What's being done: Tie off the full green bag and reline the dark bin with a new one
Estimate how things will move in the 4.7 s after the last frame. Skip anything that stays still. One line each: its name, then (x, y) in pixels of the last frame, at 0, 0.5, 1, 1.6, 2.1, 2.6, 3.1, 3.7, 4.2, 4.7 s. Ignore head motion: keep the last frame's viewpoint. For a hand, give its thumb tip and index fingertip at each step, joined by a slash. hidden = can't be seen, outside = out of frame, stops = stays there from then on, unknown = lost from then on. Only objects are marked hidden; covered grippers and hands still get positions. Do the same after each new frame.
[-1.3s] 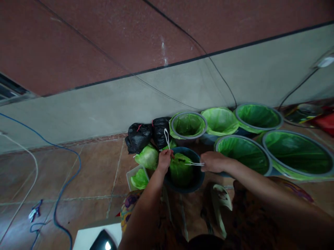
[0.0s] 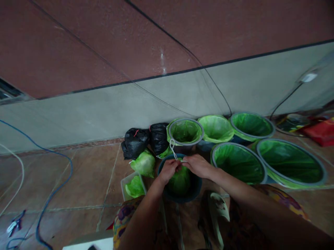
left hand: (180, 161)/(182, 168) (182, 167)/(185, 168) (180, 161)/(182, 163) (179, 163)/(180, 165) (176, 165)/(175, 169) (177, 156)/(176, 166) (185, 167)/(184, 168) (180, 163)/(179, 163) (178, 164)/(180, 162) (179, 161)/(179, 161)
right hand: (183, 165)/(184, 166) (186, 158)/(182, 160) (183, 165)/(178, 164) (183, 159)/(183, 161) (186, 161)/(185, 163) (184, 167)/(188, 171) (183, 148)/(184, 154) (182, 165)/(183, 168) (185, 163)/(184, 166) (179, 161)/(181, 168)

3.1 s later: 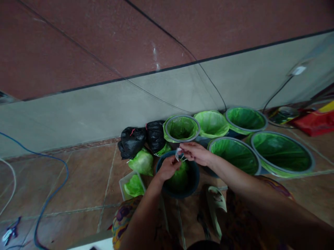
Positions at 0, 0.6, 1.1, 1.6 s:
left hand: (182, 164)/(181, 165) (177, 160)/(176, 160) (176, 161)/(177, 159) (176, 158)/(176, 158)
right hand: (179, 145)/(181, 151) (179, 161)/(181, 165) (182, 159)/(182, 162) (176, 158)/(178, 165)

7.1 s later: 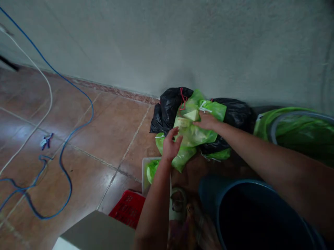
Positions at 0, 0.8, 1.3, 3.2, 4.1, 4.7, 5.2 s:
empty green bin liner: (153, 171) (163, 185) hidden hidden hidden hidden hidden
left hand: (178, 140)/(176, 132) (156, 178)/(157, 174) unknown
right hand: (193, 124)/(197, 113) (246, 202)/(233, 177) unknown

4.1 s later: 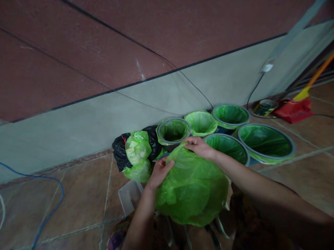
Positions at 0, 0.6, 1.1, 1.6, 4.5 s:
empty green bin liner: (192, 186) (204, 160) (199, 169) (190, 178) (177, 173)
left hand: (177, 163)/(177, 164) (169, 168)/(169, 167) (168, 157)/(170, 163) (174, 162)/(171, 152) (176, 180)/(175, 177)
right hand: (183, 146)/(183, 146) (224, 118)/(227, 114) (176, 160)/(177, 158) (176, 147)/(182, 156) (188, 173)/(185, 169)

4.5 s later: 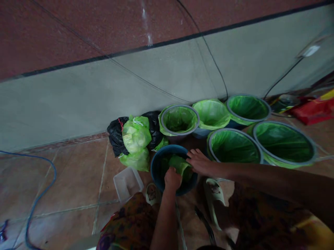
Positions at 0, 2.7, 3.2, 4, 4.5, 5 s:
empty green bin liner: (178, 167) (175, 169) (170, 172) (176, 168) (177, 166) (178, 169)
right hand: (191, 169)/(188, 164) (198, 163)/(198, 158) (175, 163)/(175, 158) (178, 143)/(179, 146) (192, 142)/(192, 143) (182, 151)/(177, 142)

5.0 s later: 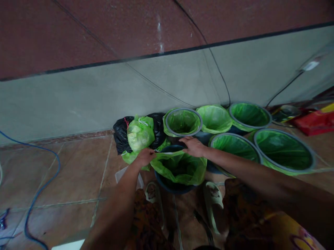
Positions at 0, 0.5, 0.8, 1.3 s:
empty green bin liner: (180, 167) (183, 168) (185, 170) (185, 173)
left hand: (156, 155)/(154, 160) (155, 156)/(156, 158) (153, 158)/(155, 157) (157, 152)/(158, 152)
right hand: (184, 151)/(180, 142) (180, 147)/(183, 150) (189, 147)/(193, 151) (184, 156)/(182, 148)

